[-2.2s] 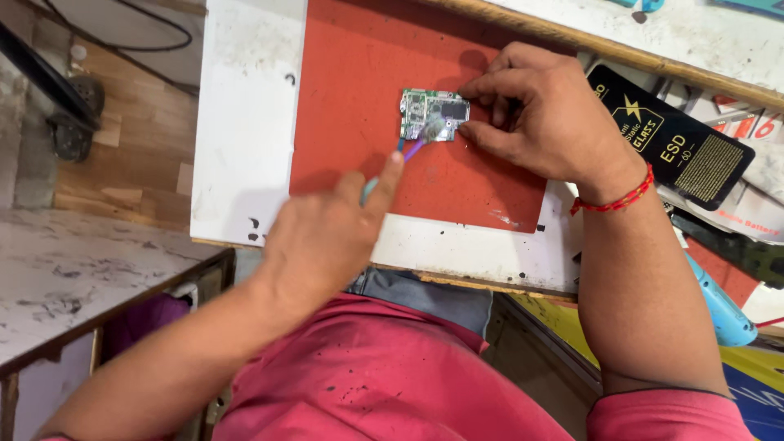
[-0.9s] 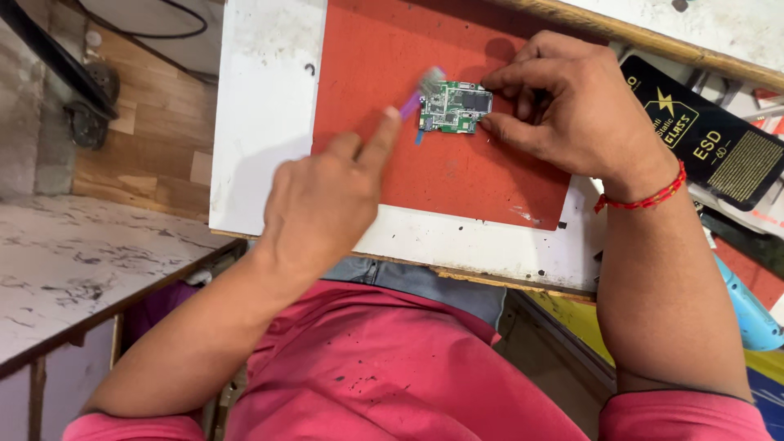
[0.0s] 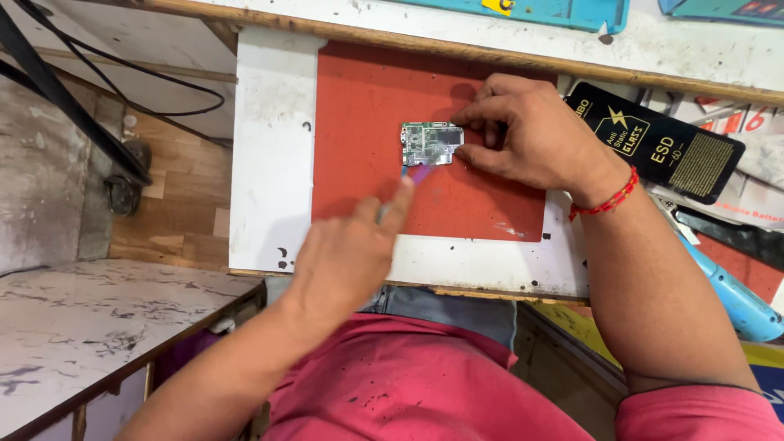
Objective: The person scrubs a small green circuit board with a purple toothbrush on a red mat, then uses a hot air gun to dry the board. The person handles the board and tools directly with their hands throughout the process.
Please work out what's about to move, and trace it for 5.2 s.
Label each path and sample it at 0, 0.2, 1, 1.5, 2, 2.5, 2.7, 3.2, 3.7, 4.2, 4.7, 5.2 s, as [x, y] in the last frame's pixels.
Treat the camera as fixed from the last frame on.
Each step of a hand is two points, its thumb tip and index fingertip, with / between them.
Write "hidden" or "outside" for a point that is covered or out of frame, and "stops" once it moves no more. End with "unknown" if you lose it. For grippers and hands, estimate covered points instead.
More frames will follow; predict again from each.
purple toothbrush: [392, 201] [381, 165] [384, 199] [388, 206] [384, 196] [411, 163] [530, 114] [458, 168] [472, 146] [477, 167] [463, 161] [443, 165]
small green circuit board: [431, 143] [428, 142] [429, 143] [429, 145] [431, 141] [412, 130] [412, 130] [429, 132] [429, 129] [433, 139] stops
left hand: [368, 217]/[391, 164] [362, 205]/[382, 155] [364, 220]/[387, 167] [363, 223]/[389, 169] [377, 217]/[396, 169] [400, 209]/[427, 189] [411, 181]/[405, 144] [422, 159]/[413, 116] [423, 166]/[404, 124] [428, 168]/[404, 130] [426, 163]/[411, 125] [428, 168]/[417, 105]
right hand: [464, 150]/[460, 124] [462, 153]/[456, 125] [462, 152]/[461, 126] [464, 152]/[462, 126] [466, 153]/[464, 124] [406, 178]/[392, 170] [519, 141]/[519, 132] [487, 202]/[461, 145] [490, 198]/[462, 146] [494, 215]/[471, 164] [479, 192]/[453, 152] [489, 182]/[447, 146]

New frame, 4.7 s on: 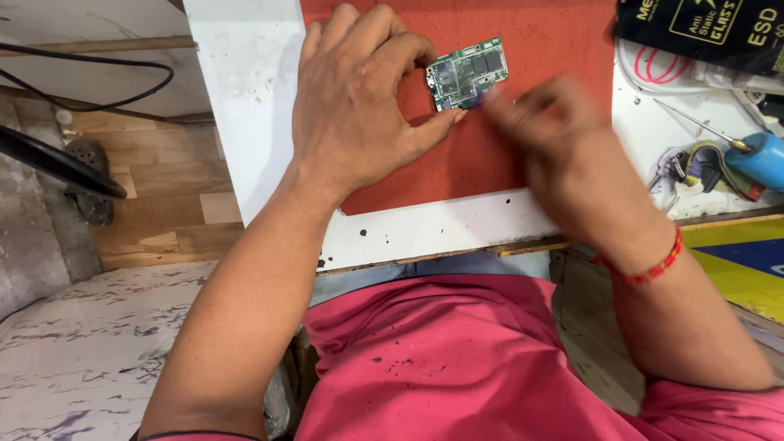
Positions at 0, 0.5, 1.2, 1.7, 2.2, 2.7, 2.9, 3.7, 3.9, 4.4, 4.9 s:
purple toothbrush: [496, 108] [470, 117] [505, 96] [526, 74] [487, 96] [477, 115] [496, 102] [513, 110] [522, 99] [509, 133] [532, 82]
left hand: [449, 120]/[425, 76] [454, 126]/[428, 47] [465, 130]/[421, 89] [462, 134]/[418, 90] [457, 129]/[418, 72] [458, 124]/[421, 64] [440, 133]/[418, 77] [447, 134]/[421, 88] [442, 135]/[419, 88] [447, 122]/[424, 72] [440, 126]/[425, 75]
right hand: [521, 141]/[483, 99] [530, 127]/[474, 93] [545, 129]/[512, 76] [551, 137]/[508, 81] [529, 140]/[481, 94] [533, 156]/[484, 111] [534, 162]/[491, 114] [547, 159]/[509, 104] [549, 155]/[518, 99] [534, 153]/[509, 98] [562, 125]/[523, 78]

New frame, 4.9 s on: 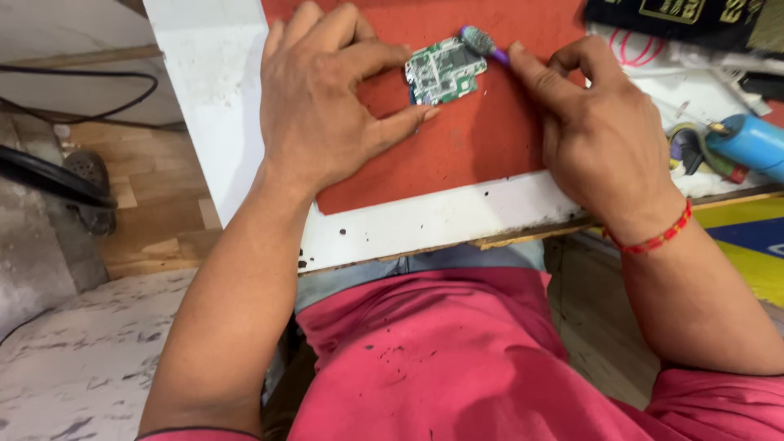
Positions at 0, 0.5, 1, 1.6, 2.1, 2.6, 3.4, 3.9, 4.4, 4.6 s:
purple toothbrush: [514, 65] [484, 94] [502, 60] [501, 68] [512, 88] [482, 137] [491, 100] [478, 86] [461, 102] [457, 108]
small green circuit board: [445, 71] [445, 74] [441, 59] [443, 66] [451, 70] [447, 67] [437, 73] [426, 69] [424, 62] [426, 63]
left hand: [424, 115]/[404, 63] [427, 114]/[402, 63] [424, 114]/[400, 60] [420, 114]/[404, 61] [424, 114]/[404, 60] [417, 115]/[396, 49] [428, 120]/[392, 72] [419, 121]/[387, 69] [419, 103]/[386, 57] [418, 108]/[388, 60]
right hand: [548, 107]/[504, 61] [539, 110]/[495, 75] [547, 116]/[496, 79] [544, 108]/[497, 72] [550, 115]/[512, 68] [497, 161]/[471, 114] [512, 125]/[476, 76] [501, 116]/[463, 67] [498, 135]/[452, 84] [498, 123]/[456, 72]

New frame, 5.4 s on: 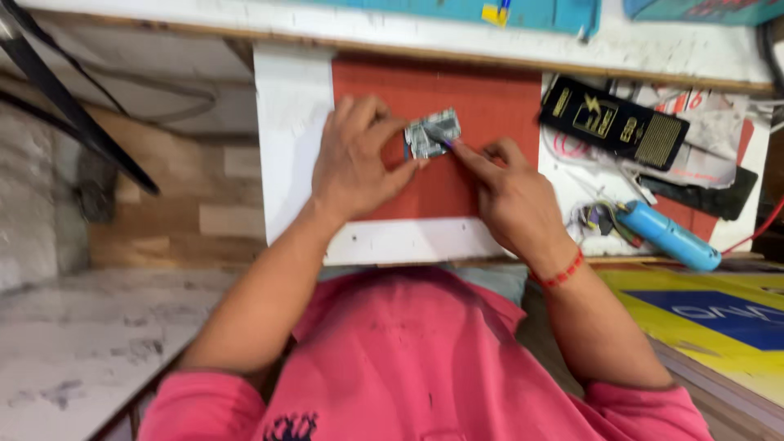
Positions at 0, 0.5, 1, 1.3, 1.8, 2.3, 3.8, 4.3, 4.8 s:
purple toothbrush: [463, 154] [519, 143] [477, 146] [447, 167] [461, 168] [449, 175] [545, 141] [538, 148] [527, 108]
small green circuit board: [432, 135] [431, 135] [431, 137] [429, 121] [428, 125] [425, 120] [432, 134] stops
left hand: [421, 161]/[408, 126] [417, 161]/[401, 127] [421, 160]/[405, 126] [420, 155]/[403, 120] [421, 160]/[403, 126] [419, 149]/[401, 114] outside unknown
right hand: [486, 184]/[457, 146] [523, 155]/[536, 133] [492, 174]/[471, 132] [475, 189]/[439, 154] [481, 192]/[451, 151] [471, 195]/[441, 156] [528, 190]/[555, 157] [521, 185]/[545, 155] [426, 207]/[476, 136]

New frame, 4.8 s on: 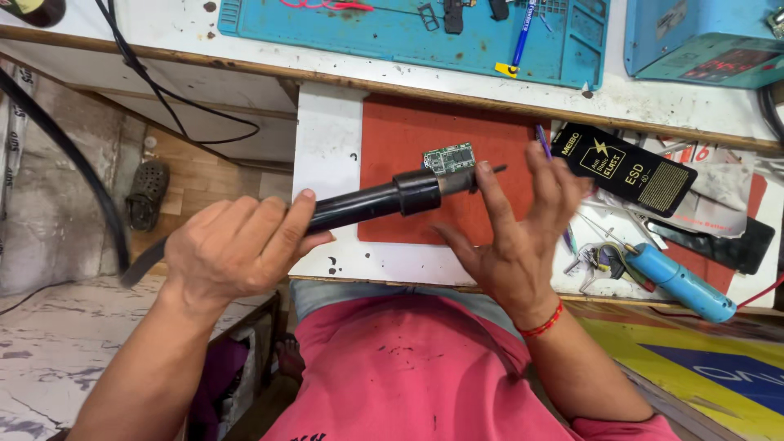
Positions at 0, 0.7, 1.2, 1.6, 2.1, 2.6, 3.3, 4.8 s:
small green circuit board: [448, 160] [448, 160] [448, 160] [447, 166] [441, 167] [439, 162] [442, 179] [433, 170]
black hot air gun with hose: [361, 206] [381, 217] [351, 235] [347, 173] [345, 170] [356, 183] [356, 185] [335, 189]
left hand: [329, 233]/[306, 191] [387, 255]/[363, 222] [395, 222]/[395, 203] [386, 158]/[382, 152] [386, 164]/[382, 152] [384, 165]/[384, 155] [392, 175]/[389, 169] [372, 175]/[370, 170]
right hand: [433, 229]/[482, 167] [419, 229]/[436, 207] [566, 167]/[469, 149] [475, 178]/[468, 137] [465, 175]/[462, 146] [465, 173]/[460, 144] [463, 182]/[459, 156] [458, 176]/[453, 150]

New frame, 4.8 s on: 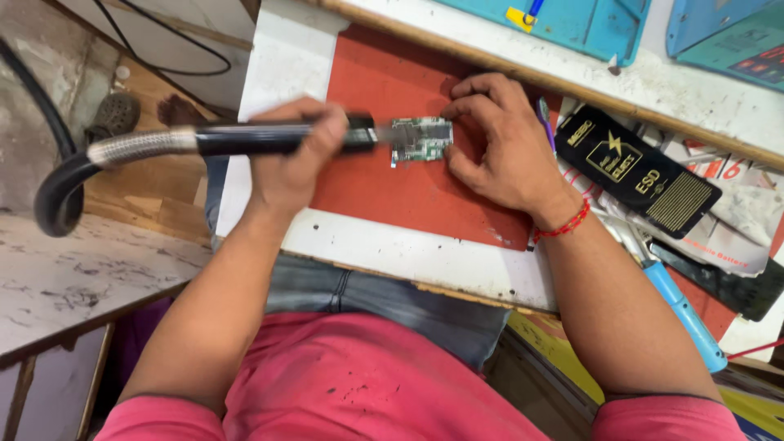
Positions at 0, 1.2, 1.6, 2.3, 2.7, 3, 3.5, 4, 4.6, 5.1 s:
black hot air gun with hose: [292, 137] [301, 142] [308, 159] [302, 153] [298, 148] [293, 143] [305, 151] [294, 142] [285, 142] [299, 159]
left hand: [340, 127]/[342, 123] [354, 136]/[350, 121] [358, 146]/[354, 127] [351, 139]/[347, 123] stops

